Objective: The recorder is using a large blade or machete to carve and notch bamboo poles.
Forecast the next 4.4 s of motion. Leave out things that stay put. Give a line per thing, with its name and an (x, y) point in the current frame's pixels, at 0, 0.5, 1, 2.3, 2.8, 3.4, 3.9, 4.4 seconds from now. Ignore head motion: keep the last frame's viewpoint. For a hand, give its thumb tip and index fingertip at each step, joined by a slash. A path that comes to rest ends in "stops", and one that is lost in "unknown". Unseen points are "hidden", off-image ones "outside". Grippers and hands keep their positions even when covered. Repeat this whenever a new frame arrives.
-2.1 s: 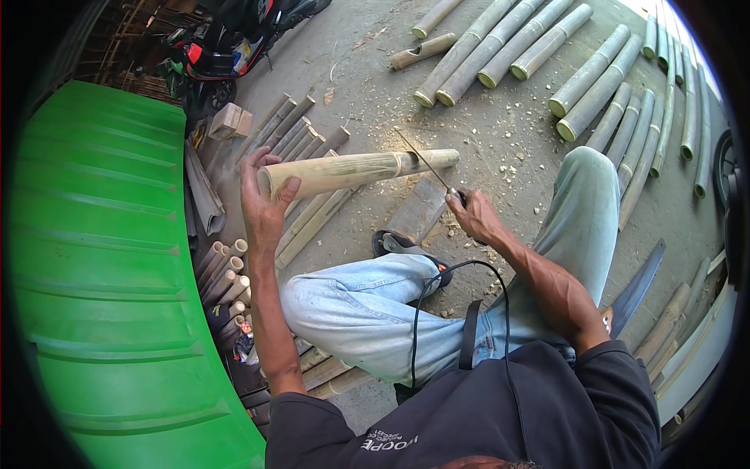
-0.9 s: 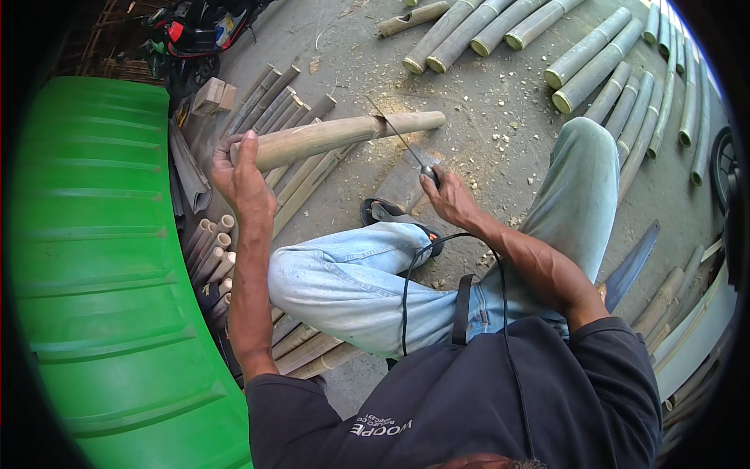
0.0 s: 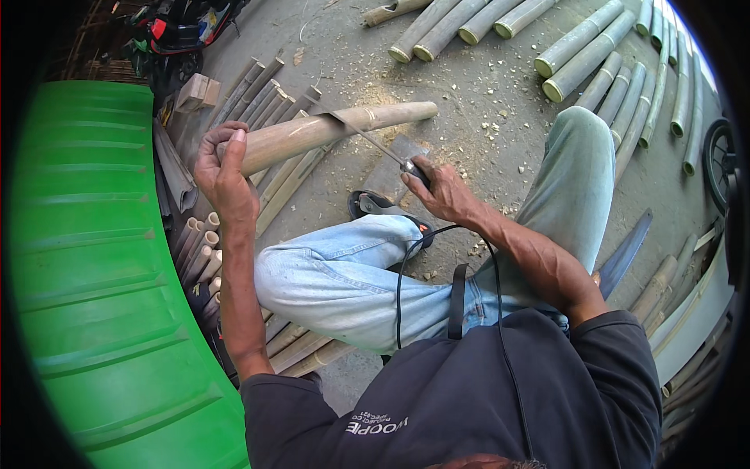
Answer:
notched bamboo pole: (328, 129) (340, 129) (351, 133) (403, 163) (359, 137) (304, 117) (278, 151) (285, 169)
machete with black handle: (375, 143) (413, 127) (399, 126) (419, 118) (430, 114) (449, 86) (426, 107) (402, 148)
left hand: (239, 135)/(234, 132) (264, 142)/(261, 135) (282, 162)/(278, 143) (365, 235)/(377, 210) (275, 146)/(252, 113) (268, 111)/(246, 112) (272, 134)/(269, 141) (259, 152)/(258, 160)
right hand: (412, 171)/(419, 170) (426, 154)/(434, 156) (426, 153)/(431, 155) (447, 144)/(455, 143) (447, 145)/(461, 145) (471, 136)/(481, 128) (452, 145)/(460, 138) (430, 178)/(439, 173)

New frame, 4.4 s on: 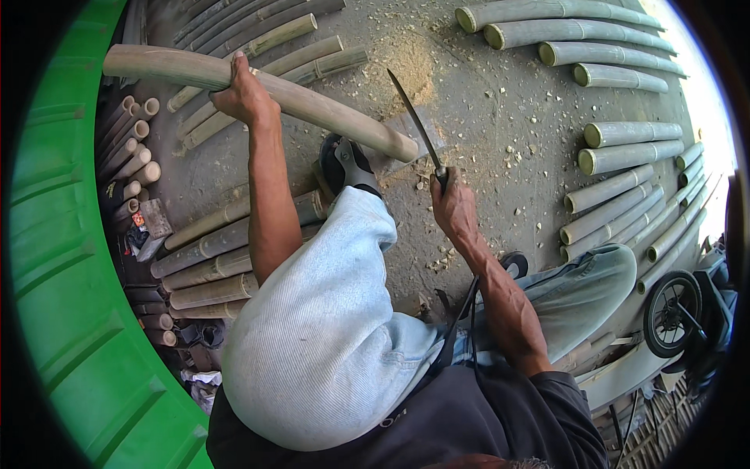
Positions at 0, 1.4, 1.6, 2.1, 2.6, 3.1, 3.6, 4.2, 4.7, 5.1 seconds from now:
notched bamboo pole: (264, 88) (274, 82) (273, 81) (269, 93) (267, 106) (262, 111) (265, 108) (267, 112) (268, 111) (269, 101)
machete with black handle: (421, 127) (423, 99) (419, 139) (411, 126) (415, 146) (403, 124) (406, 109) (394, 98) (418, 110) (415, 104)
left hand: (240, 53)/(231, 62) (257, 47)/(246, 55) (255, 47)/(247, 53) (248, 68)/(247, 67) (233, 74)/(231, 75) (232, 79)/(230, 86) (232, 80)/(232, 84) (231, 83)/(234, 88) (233, 81)/(233, 86) (238, 71)/(234, 78)
right hand: (436, 180)/(447, 177) (431, 166)/(440, 167) (432, 176)/(441, 178) (427, 177)/(437, 179) (430, 188)/(438, 185) (422, 177)/(433, 175) (423, 171)/(434, 167) (418, 164)/(445, 125) (425, 170)/(438, 156) (427, 169)/(438, 167)

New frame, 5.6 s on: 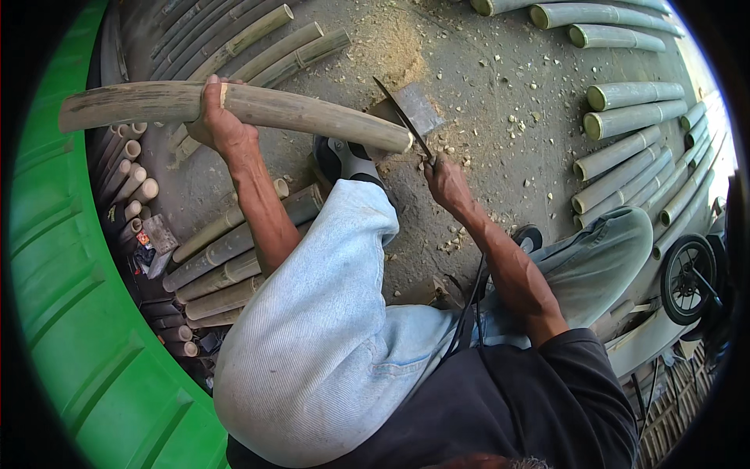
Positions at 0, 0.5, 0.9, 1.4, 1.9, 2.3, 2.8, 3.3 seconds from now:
notched bamboo pole: (246, 103) (245, 109) (244, 116) (242, 114) (240, 120) stops
machete with black handle: (407, 122) (398, 121) (407, 130) (396, 109) (404, 126) (395, 87) (404, 126) (396, 122)
left hand: (212, 78)/(216, 78) (213, 85)/(214, 85) (207, 89)/(206, 90) (195, 96)/(201, 100) (200, 96)/(205, 94) (198, 93)/(204, 96) (201, 95)/(205, 99) (197, 106)/(208, 101)

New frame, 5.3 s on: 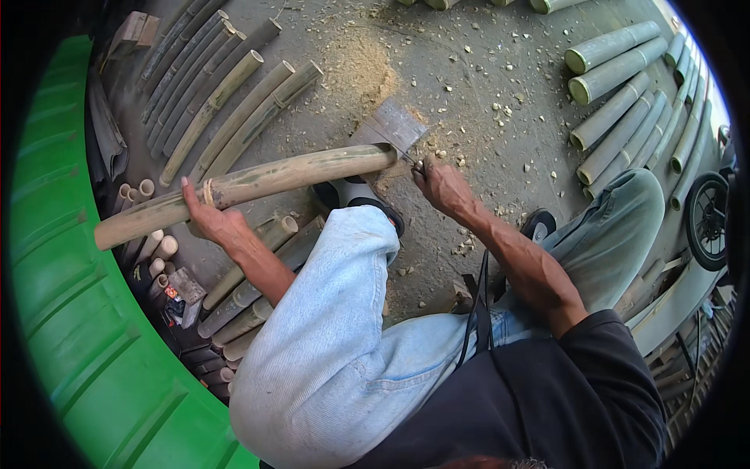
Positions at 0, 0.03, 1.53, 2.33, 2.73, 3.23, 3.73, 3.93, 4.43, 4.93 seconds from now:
machete with black handle: (388, 141) (382, 141) (379, 139) (382, 137) (403, 131) (390, 134) (356, 130) (401, 121) (331, 136) (405, 126)
left hand: (188, 177)/(194, 176) (187, 178)/(193, 177) (179, 190)/(182, 193) (180, 189)/(186, 190) (185, 189)/(191, 187) (184, 192)/(194, 185) (181, 190)/(191, 182) (186, 182)/(196, 172) (180, 181)/(190, 184) (185, 180)/(195, 179)
right hand: (417, 172)/(430, 166) (413, 171)/(425, 165) (414, 176)/(427, 166) (415, 176)/(429, 170) (430, 175)/(442, 172) (420, 172)/(431, 167) (400, 172)/(415, 164) (421, 160)/(433, 154) (401, 167)/(414, 156) (422, 165)/(434, 161)

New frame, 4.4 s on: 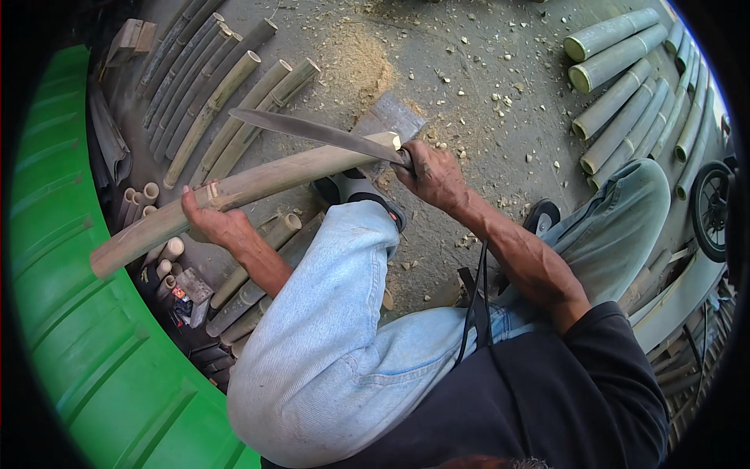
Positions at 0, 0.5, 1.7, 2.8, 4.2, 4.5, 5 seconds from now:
notched bamboo pole: (246, 188) (251, 182) (295, 160) (233, 179) (242, 187) stops
machete with black handle: (328, 136) (402, 123) (417, 119) (396, 138) (326, 144) (389, 142) (380, 144)
left hand: (182, 186)/(192, 188) (187, 185)/(197, 184) (292, 174)/(275, 160) (209, 161)/(212, 162) (206, 184)/(215, 176) (199, 184)/(204, 181) (201, 178)/(208, 180)
right hand: (399, 164)/(411, 152) (421, 161)/(433, 157) (438, 154)/(450, 159) (418, 166)/(431, 161) (394, 173)/(406, 163) (424, 179)/(434, 171) (410, 175)/(422, 170)

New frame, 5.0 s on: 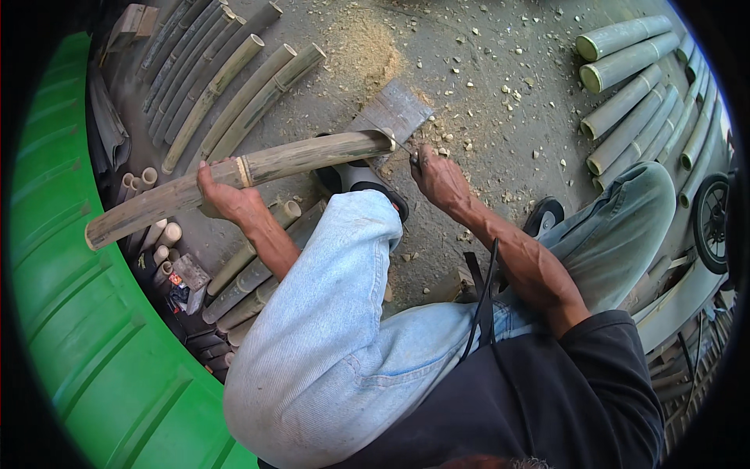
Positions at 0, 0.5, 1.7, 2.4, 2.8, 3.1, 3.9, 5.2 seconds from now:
machete with black handle: (384, 132) (356, 118) (391, 128) (343, 115) (342, 117) (401, 127) (385, 124) (403, 136)
left hand: (199, 165)/(206, 166) (201, 167)/(205, 169) (208, 176)/(216, 169) (203, 171)/(206, 170) (201, 172)/(207, 169) (205, 170)/(211, 166) (207, 183)/(209, 168) (214, 180)/(216, 172)
right hand: (414, 166)/(426, 160) (409, 157)/(423, 153) (421, 168)/(432, 162) (403, 161)/(411, 147) (403, 165)/(412, 155) (432, 167)/(441, 163) (410, 162)/(420, 151) (424, 168)/(436, 166)

